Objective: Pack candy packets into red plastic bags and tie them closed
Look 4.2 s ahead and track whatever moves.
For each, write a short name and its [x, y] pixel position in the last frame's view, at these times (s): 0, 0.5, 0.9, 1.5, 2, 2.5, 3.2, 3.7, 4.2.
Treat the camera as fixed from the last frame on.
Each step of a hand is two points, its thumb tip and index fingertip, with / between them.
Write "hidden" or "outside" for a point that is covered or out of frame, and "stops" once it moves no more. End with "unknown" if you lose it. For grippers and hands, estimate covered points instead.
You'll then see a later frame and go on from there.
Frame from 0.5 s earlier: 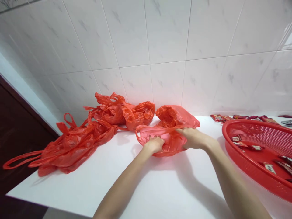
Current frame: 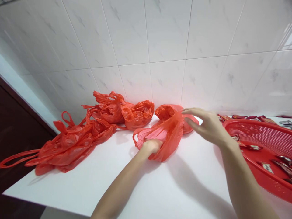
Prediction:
red plastic bag: [165, 142] [165, 145] [161, 151] [167, 157] [176, 156] [174, 153] [175, 152] [177, 159] [178, 158]

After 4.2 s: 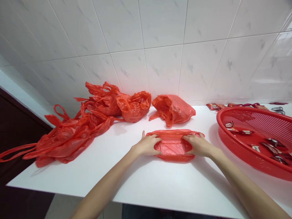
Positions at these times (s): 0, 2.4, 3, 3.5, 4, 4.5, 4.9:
handful of red candy packets: [274, 150] hidden hidden hidden [255, 122] [173, 130] [174, 132]
left hand: [161, 153]/[163, 144] [159, 142]/[159, 146] [159, 141]/[159, 146] [160, 141]/[159, 147] [160, 141]/[161, 145] [161, 144]/[163, 145] [160, 144]/[163, 146]

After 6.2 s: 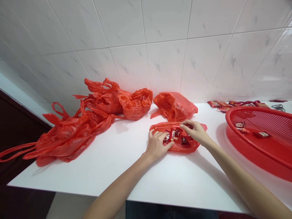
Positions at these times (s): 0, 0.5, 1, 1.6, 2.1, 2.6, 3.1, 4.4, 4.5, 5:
red plastic bag: [179, 139] [180, 132] stops
left hand: [172, 142]/[170, 135] [169, 139]/[172, 134] [176, 140]/[176, 138] [180, 146]/[180, 141] [178, 143]/[177, 139] [172, 134]/[169, 140] [165, 131]/[164, 139] [164, 129]/[166, 136] stops
right hand: [180, 125]/[180, 128] [177, 131]/[176, 128] [180, 129]/[178, 131] [181, 129]/[181, 133] [175, 137]/[174, 136] [170, 143]/[170, 142] [169, 145]/[171, 150] stops

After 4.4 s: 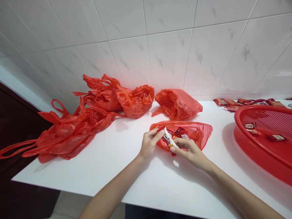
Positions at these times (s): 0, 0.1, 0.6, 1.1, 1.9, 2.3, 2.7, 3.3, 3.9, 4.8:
red and white candy packet: [169, 139] [169, 140] [169, 140] [169, 140] [171, 134] [172, 134] [172, 134] [172, 134] [172, 135] [169, 141]
left hand: [165, 130]/[167, 137] [165, 130]/[167, 137] [164, 130]/[166, 137] [165, 130]/[166, 138] [172, 138]/[173, 139] [172, 138]/[174, 137] [172, 138]/[174, 137] [174, 140]/[175, 141] [173, 140]/[174, 145] [167, 133]/[165, 142]
right hand: [169, 147]/[172, 153] [169, 147]/[172, 153] [170, 148]/[171, 152] [169, 148]/[171, 154] [172, 143]/[170, 145] [171, 144]/[173, 148] [171, 144]/[172, 148] [171, 144]/[173, 149] [172, 143]/[173, 148] [169, 148]/[171, 154]

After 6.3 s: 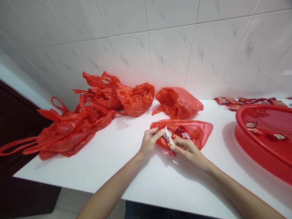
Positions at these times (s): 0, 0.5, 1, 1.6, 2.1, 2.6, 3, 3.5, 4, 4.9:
red and white candy packet: [169, 139] [171, 132] [176, 145] [181, 144] [181, 142] [178, 137] [178, 136] [178, 135] [178, 133] [171, 140]
left hand: [166, 129]/[168, 136] [174, 138]/[177, 140] [178, 145]/[176, 151] [183, 147]/[182, 153] [185, 151]/[182, 157] [181, 145]/[181, 151] [182, 146]/[178, 156] [183, 146]/[176, 157] [180, 146]/[176, 155] [157, 128]/[158, 127]
right hand: [170, 146]/[173, 155] [173, 140]/[173, 146] [178, 135]/[177, 137] [182, 131]/[181, 135] [182, 130]/[181, 134] [179, 134]/[179, 139] [180, 133]/[179, 138] [180, 132]/[178, 139] [176, 138]/[177, 144] [183, 129]/[180, 127]

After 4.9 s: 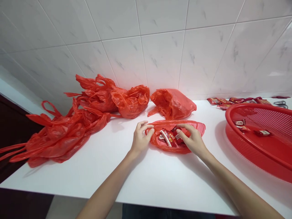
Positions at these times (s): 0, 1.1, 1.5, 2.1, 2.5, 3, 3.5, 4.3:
red plastic bag: [174, 136] [168, 131] [166, 131] [166, 131] [166, 129] [164, 129] [172, 124] [183, 140]
left hand: [152, 129]/[153, 128] [143, 127]/[140, 116] [143, 126]/[135, 115] [144, 127]/[135, 115] [143, 127]/[134, 115] [139, 127]/[132, 114] [127, 101]/[134, 100] [184, 110]/[189, 101]
right hand: [177, 129]/[175, 127] [191, 126]/[189, 117] [189, 123]/[189, 117] [193, 119]/[196, 125] [196, 118]/[197, 121] [196, 117]/[194, 115] [203, 94]/[203, 93] [181, 95]/[181, 96]

